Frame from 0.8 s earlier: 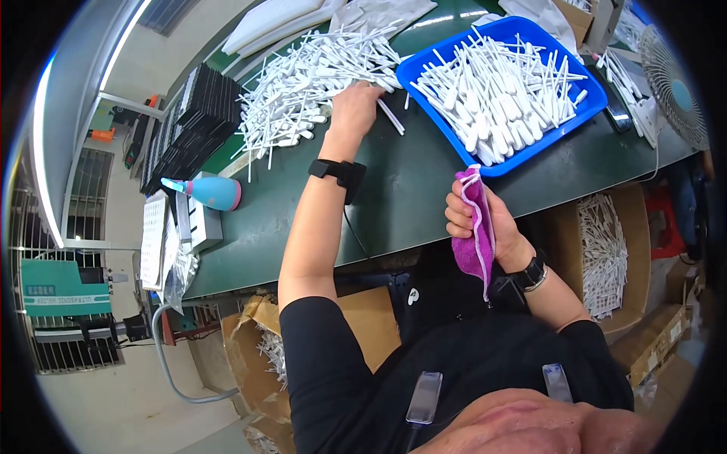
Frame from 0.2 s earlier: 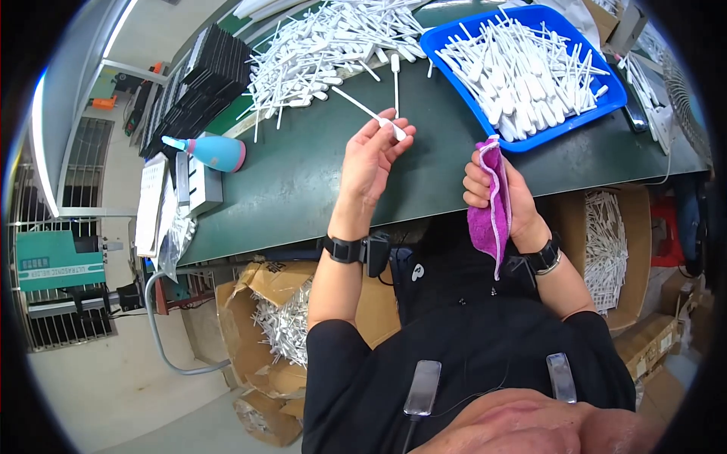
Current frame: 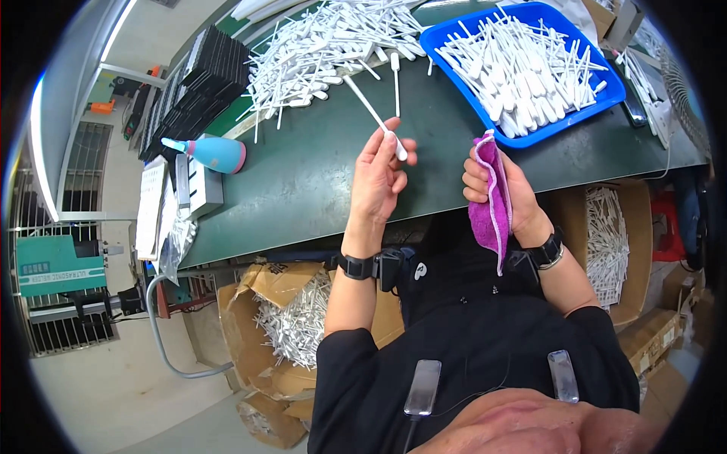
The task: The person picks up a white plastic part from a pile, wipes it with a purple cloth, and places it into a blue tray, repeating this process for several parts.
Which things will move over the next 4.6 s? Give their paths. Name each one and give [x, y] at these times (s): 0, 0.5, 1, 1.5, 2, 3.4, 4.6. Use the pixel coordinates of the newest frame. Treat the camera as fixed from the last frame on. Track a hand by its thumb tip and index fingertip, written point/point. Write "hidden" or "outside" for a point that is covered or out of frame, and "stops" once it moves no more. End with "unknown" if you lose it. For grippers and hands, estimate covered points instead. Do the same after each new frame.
purple cloth: [491, 204] [486, 201] [458, 188] [457, 172] [444, 169] [471, 186] [456, 191]
white plastic part: [376, 117] [380, 121] [374, 122] [451, 150] [447, 115] hidden hidden
white plastic part: [396, 84] [396, 84] [396, 84] [396, 84] [396, 84] [377, 95] [386, 135]
left hand: [390, 138]/[396, 125] [383, 149]/[387, 134] [367, 157]/[367, 143] [417, 169]/[418, 162] [460, 191]/[460, 210] [398, 65]/[379, 71] [380, 157]/[398, 154]
right hand: [488, 146]/[485, 164] [486, 143]/[480, 159] [491, 136]/[458, 134] [490, 123]/[461, 123] [458, 137]/[446, 154] [474, 152]/[463, 177] [492, 140]/[463, 141]

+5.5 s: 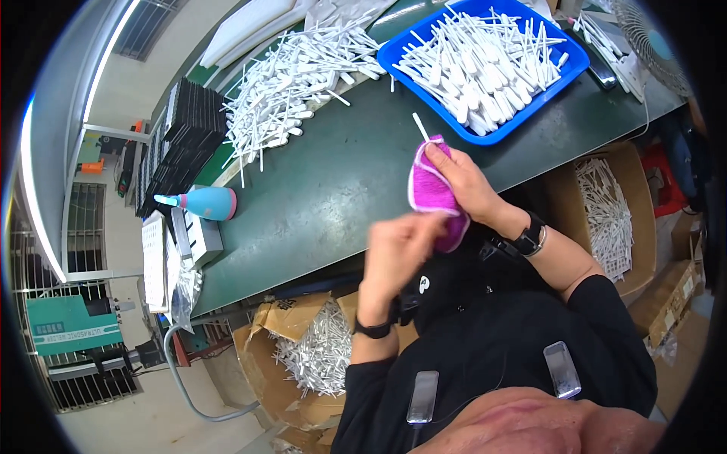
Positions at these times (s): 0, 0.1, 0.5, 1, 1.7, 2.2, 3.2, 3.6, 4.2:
purple cloth: [435, 191] [438, 204] [436, 199] [441, 197] [447, 194] [448, 194] [452, 194] [470, 222] [523, 178]
white plastic part: [424, 134] [412, 146] [387, 106] hidden hidden hidden hidden hidden hidden
white plastic part: hidden hidden hidden hidden [361, 148] [366, 146] [438, 130] [437, 160] hidden
left hand: [432, 216]/[432, 229] [382, 186]/[388, 199] [325, 78]/[354, 86] [322, 74]/[311, 82] [344, 165]/[339, 162] [358, 180]/[369, 174] [436, 218]/[433, 219] [421, 130]/[433, 136] [449, 41]/[419, 44]
right hand: [432, 149]/[426, 173] [423, 163]/[420, 188] [427, 179]/[425, 195] unknown

